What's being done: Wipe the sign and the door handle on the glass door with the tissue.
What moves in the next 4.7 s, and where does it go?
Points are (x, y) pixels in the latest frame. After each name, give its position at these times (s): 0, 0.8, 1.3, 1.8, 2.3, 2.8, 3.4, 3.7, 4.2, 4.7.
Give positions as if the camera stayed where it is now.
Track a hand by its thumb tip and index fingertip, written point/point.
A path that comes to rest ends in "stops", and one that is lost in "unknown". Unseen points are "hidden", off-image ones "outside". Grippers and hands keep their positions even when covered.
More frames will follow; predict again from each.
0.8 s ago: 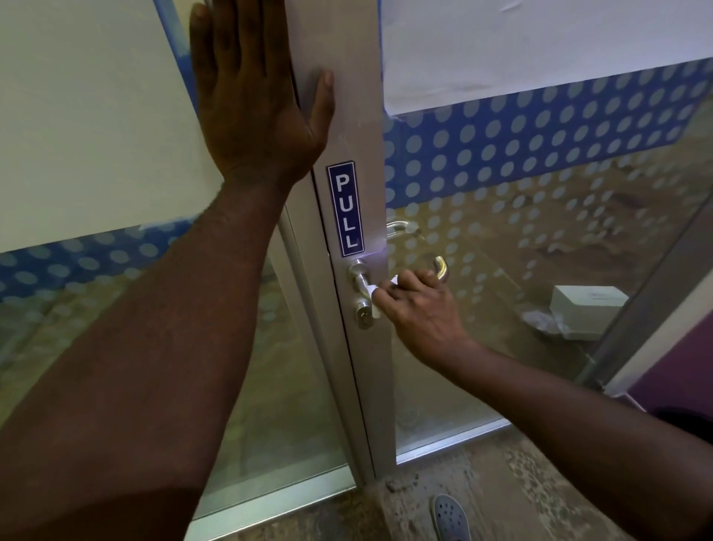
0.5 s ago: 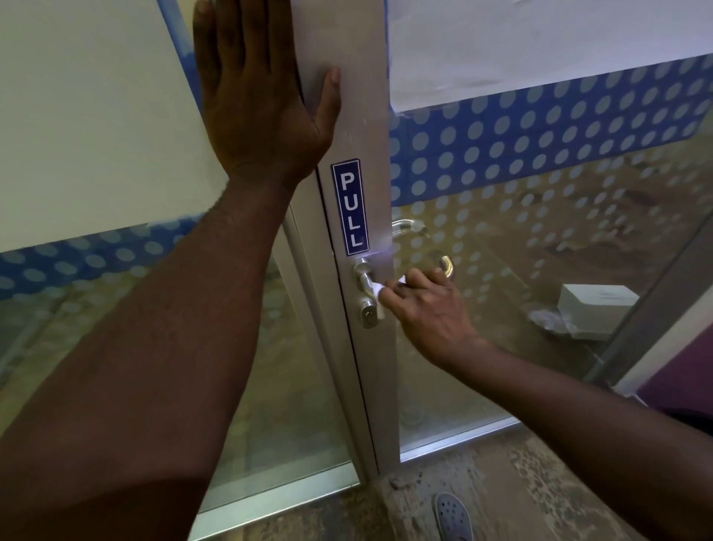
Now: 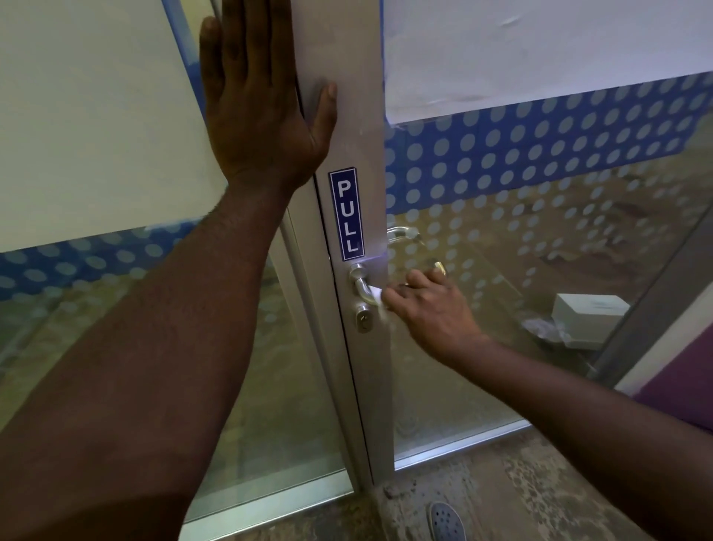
crumpled white tissue: (378, 296) (397, 290) (414, 288) (429, 280) (365, 293) (338, 294) (356, 298) (371, 309) (389, 310) (441, 297)
right hand: (406, 308)/(396, 300) (428, 307)/(418, 300) (442, 300)/(434, 293) (438, 302)/(431, 292) (364, 301)/(362, 294) (348, 299)/(345, 294) (368, 309)/(367, 299) (376, 312)/(379, 295) (392, 311)/(390, 305) (436, 298)/(431, 285)

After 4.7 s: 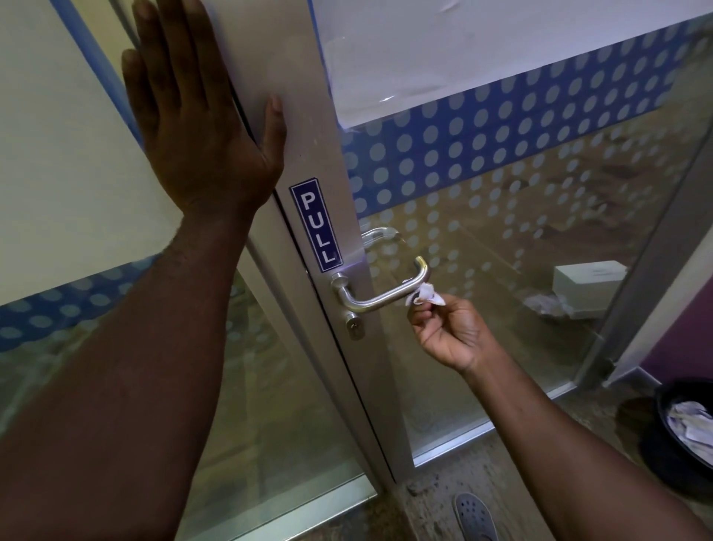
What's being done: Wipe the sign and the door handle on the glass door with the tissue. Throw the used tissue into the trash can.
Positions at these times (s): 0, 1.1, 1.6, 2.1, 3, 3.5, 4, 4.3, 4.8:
crumpled white tissue: (424, 296) (415, 265) (428, 255) (411, 272) (420, 270) (389, 311) (341, 310) (323, 297) (417, 385)
left hand: (269, 84)/(173, 13) (271, 90)/(177, 20) (268, 83)/(174, 4) (266, 82)/(172, 7) (269, 84)/(177, 14) (275, 91)/(185, 24) (276, 91)/(184, 24) (273, 91)/(182, 28) (276, 109)/(195, 48)
right hand: (420, 298)/(414, 284) (429, 279)/(417, 268) (435, 269)/(427, 260) (412, 287)/(406, 279) (432, 275)/(414, 284) (386, 316)/(377, 301) (334, 326)/(336, 304) (316, 317)/(315, 294) (431, 389)/(419, 395)

